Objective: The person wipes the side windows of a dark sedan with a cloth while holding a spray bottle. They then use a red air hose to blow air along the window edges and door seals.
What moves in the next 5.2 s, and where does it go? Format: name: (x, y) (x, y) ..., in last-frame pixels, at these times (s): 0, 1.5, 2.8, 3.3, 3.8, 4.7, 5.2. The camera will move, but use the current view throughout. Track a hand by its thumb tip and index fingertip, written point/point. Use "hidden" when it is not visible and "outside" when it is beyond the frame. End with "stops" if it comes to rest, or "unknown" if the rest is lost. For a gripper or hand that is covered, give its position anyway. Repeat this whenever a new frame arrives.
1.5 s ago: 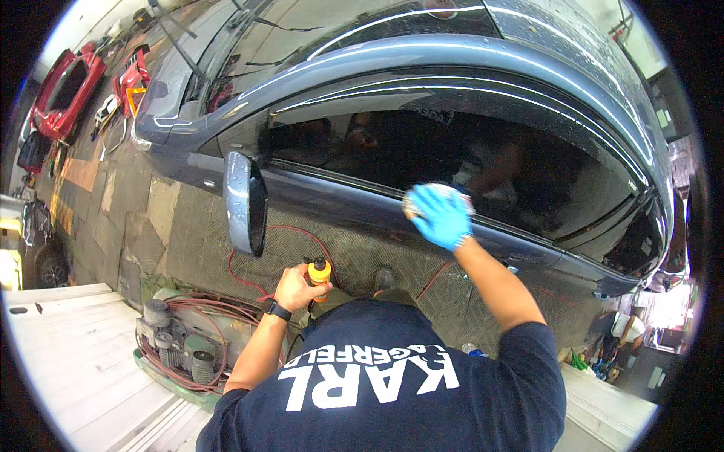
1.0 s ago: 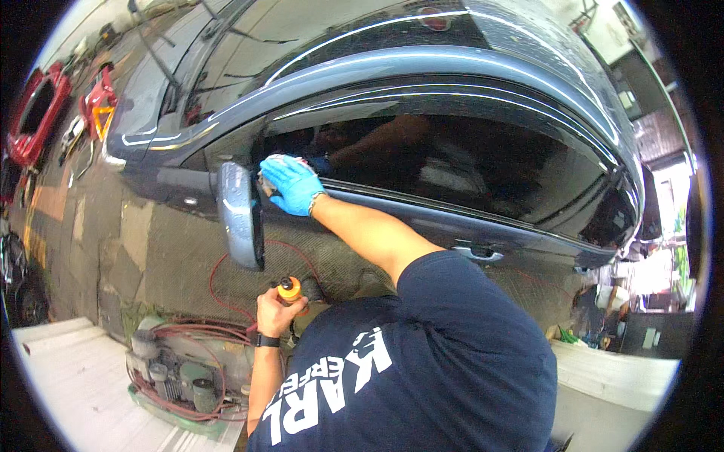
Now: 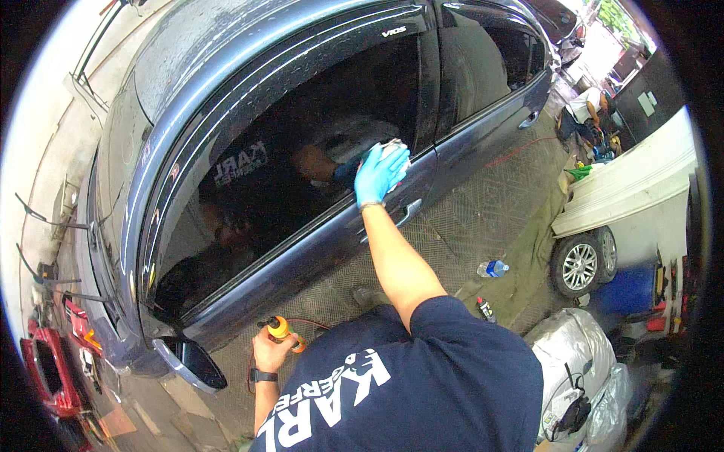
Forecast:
crumpled wiping cloth: (390, 156) (411, 53) (200, 242) (400, 102) (211, 277) (429, 129) (443, 87)
orange spray bottle: (281, 331) (264, 348) (253, 386) (258, 370) (259, 369) (281, 322) (284, 319)
thin red hose: (310, 322) (233, 359) (223, 397) (229, 375) (233, 368) (309, 313) (320, 312)
left hand: (293, 335)/(283, 331) (277, 351)/(270, 348) (264, 387)/(256, 385) (270, 372)/(263, 371) (273, 369)/(264, 368) (297, 328)/(286, 323) (301, 325)/(292, 320)
right hand: (374, 146)/(403, 146) (391, 50)/(416, 44) (200, 267)/(194, 250) (386, 105)/(415, 86) (213, 298)/(198, 295) (411, 131)/(433, 120) (421, 95)/(452, 82)

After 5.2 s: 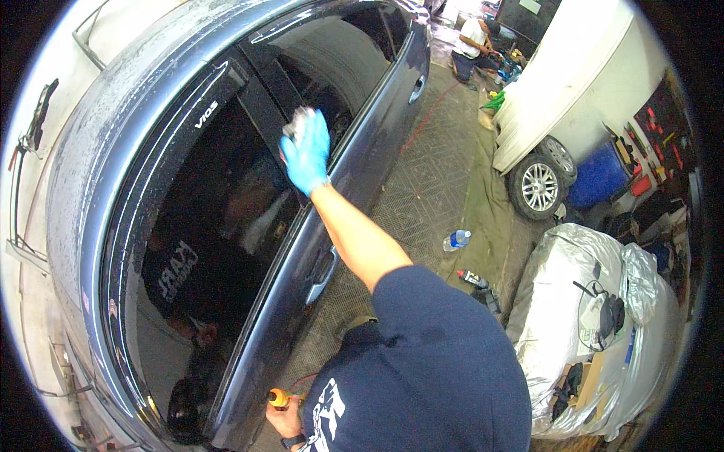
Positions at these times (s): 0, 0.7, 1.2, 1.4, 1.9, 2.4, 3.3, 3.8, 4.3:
crumpled wiping cloth: (300, 122) (233, 121) (245, 116) (194, 182) (180, 209) (233, 134) (225, 331) (282, 216) (199, 415)
orange spray bottle: (279, 399) (270, 393) (266, 414) (270, 421) (268, 422) (276, 434) (278, 448) outside outside
thin red hose: (305, 379) (301, 385) (298, 389) (299, 395) (294, 401) (290, 399) (278, 420) outside outside
left hand: (296, 398)/(286, 397) (287, 394)/(279, 392) (282, 414)/(273, 412) (286, 422)/(277, 419) (283, 422)/(275, 421) (292, 433)/(283, 433) (292, 448)/(282, 447) outside outside
right hand: (282, 143)/(306, 111) (209, 158)/(223, 125) (197, 141)/(219, 103) (167, 230)/(183, 190) (162, 244)/(179, 211) (217, 161)/(241, 116) (211, 340)/(236, 314) (268, 228)/(274, 219) (213, 434)/(189, 427)

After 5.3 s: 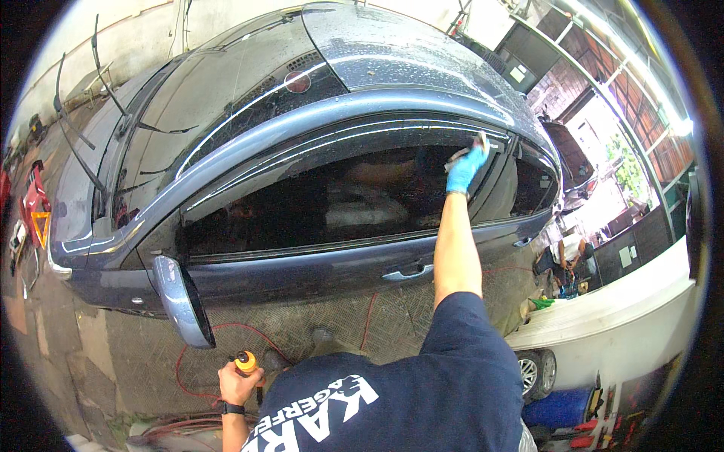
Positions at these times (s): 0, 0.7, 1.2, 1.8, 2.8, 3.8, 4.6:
crumpled wiping cloth: (473, 149) (454, 130) (499, 140) (507, 143) (402, 126) (222, 193) (208, 205)
orange spray bottle: (247, 364) (266, 339) (285, 316) (296, 314) (282, 323) (249, 350) (231, 363)
thin red hose: (178, 373) (212, 335) (247, 331) (257, 328) (220, 351) (172, 375) (162, 389)
left hand: (261, 371)/(247, 367) (280, 349)/(266, 342) (297, 327)/(285, 322) (308, 323)/(295, 318) (296, 334)/(281, 328) (261, 360)/(245, 358) (242, 372)/(228, 372)
right hand: (475, 145)/(476, 138) (457, 129)/(459, 126) (496, 137)/(494, 132) (500, 146)/(509, 134) (385, 137)/(391, 123) (212, 211)/(210, 203) (199, 217)/(197, 211)

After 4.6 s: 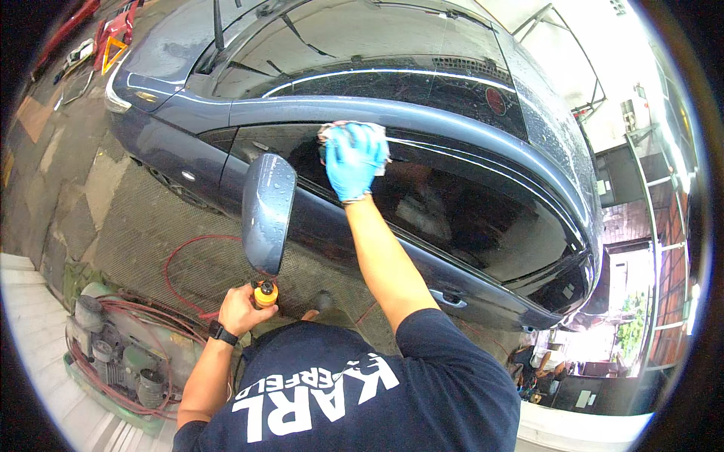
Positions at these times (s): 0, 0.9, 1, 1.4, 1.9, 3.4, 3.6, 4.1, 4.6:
crumpled wiping cloth: (353, 138) (428, 147) (469, 156) (549, 207) (576, 244) (572, 216) (574, 220) (547, 173) (503, 171)
orange spray bottle: (266, 295) (263, 291) (267, 291) (285, 294) (346, 293) (365, 295) (364, 294) (338, 301) (330, 294)
thin red hose: (170, 285) (174, 285) (177, 283) (209, 282) (306, 288) (335, 301) (326, 304) (285, 301) (275, 302)
left hand: (274, 309)/(256, 301) (274, 305)/(258, 295) (278, 305)/(263, 294) (294, 306)/(282, 294) (354, 305)/(346, 296) (372, 308)/(362, 298) (373, 308)/(363, 299) (350, 314)/(338, 304) (337, 307)/(327, 296)
right hand: (334, 142)/(337, 136) (416, 149)/(422, 148) (461, 156)/(466, 156) (549, 200)/(553, 201) (578, 243)/(578, 240) (576, 204)/(581, 195) (581, 205)/(581, 201) (547, 153)/(549, 147) (494, 171)/(495, 166)

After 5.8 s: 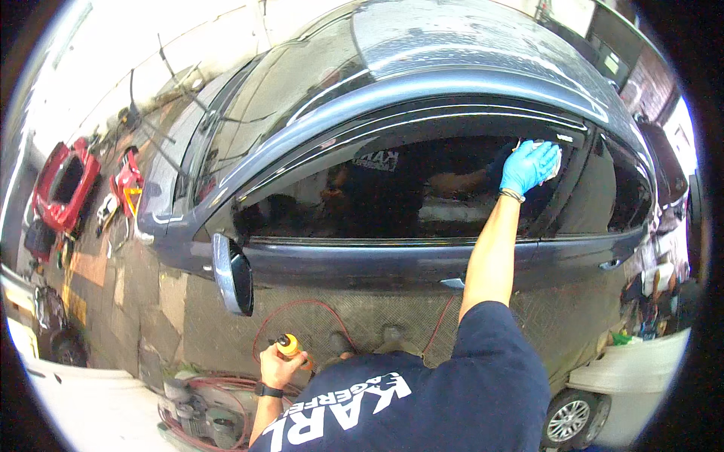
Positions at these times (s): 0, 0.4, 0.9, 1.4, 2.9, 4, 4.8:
crumpled wiping cloth: (541, 156) (315, 190) (255, 229) (373, 232) (560, 174) hidden hidden
orange spray bottle: (290, 347) (274, 354) (268, 360) (296, 339) (360, 312) (422, 292) (532, 358)
thin red hose: (256, 341) (234, 350) (234, 346) (275, 321) (322, 304) (341, 306) (489, 279)
left hand: (305, 355)/(294, 349) (286, 360)/(276, 356) (281, 363)/(271, 360) (311, 344)/(301, 338) (370, 320)/(363, 309) (427, 315)/(426, 286) (537, 143)/(511, 137)
right hand: (521, 140)/(538, 140) (286, 198)/(298, 183) (254, 252)/(246, 227) (362, 255)/(354, 231) (545, 182)/(562, 173) (406, 296)/(414, 281) (522, 354)/(529, 351)

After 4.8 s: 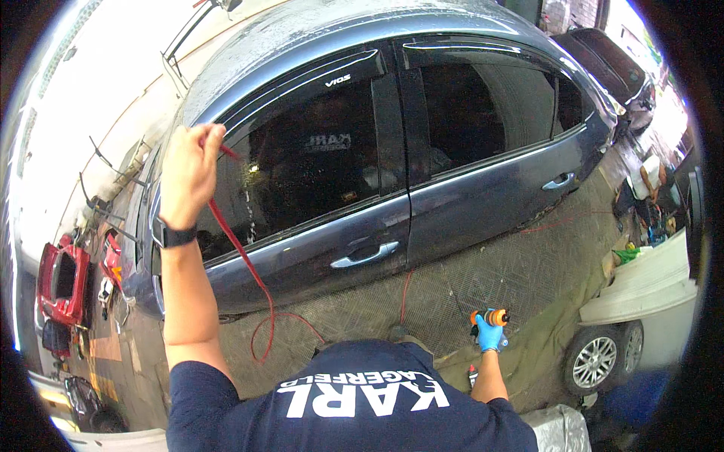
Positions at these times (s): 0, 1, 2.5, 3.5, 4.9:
orange spray bottle: (492, 319) (489, 377) (497, 348) (485, 309) (495, 340)
thin red hose: (242, 254) (289, 194) (281, 199) (178, 294) (284, 209)
left hand: (222, 130)/(217, 137) (313, 2)/(324, 4) (269, 34)/(290, 31) (122, 185)/(134, 173) (291, 33)/(314, 29)
right hand: (477, 317)/(488, 312) (481, 369)/(489, 373) (483, 347)/(497, 344) (471, 312)/(483, 304) (480, 338)/(494, 335)

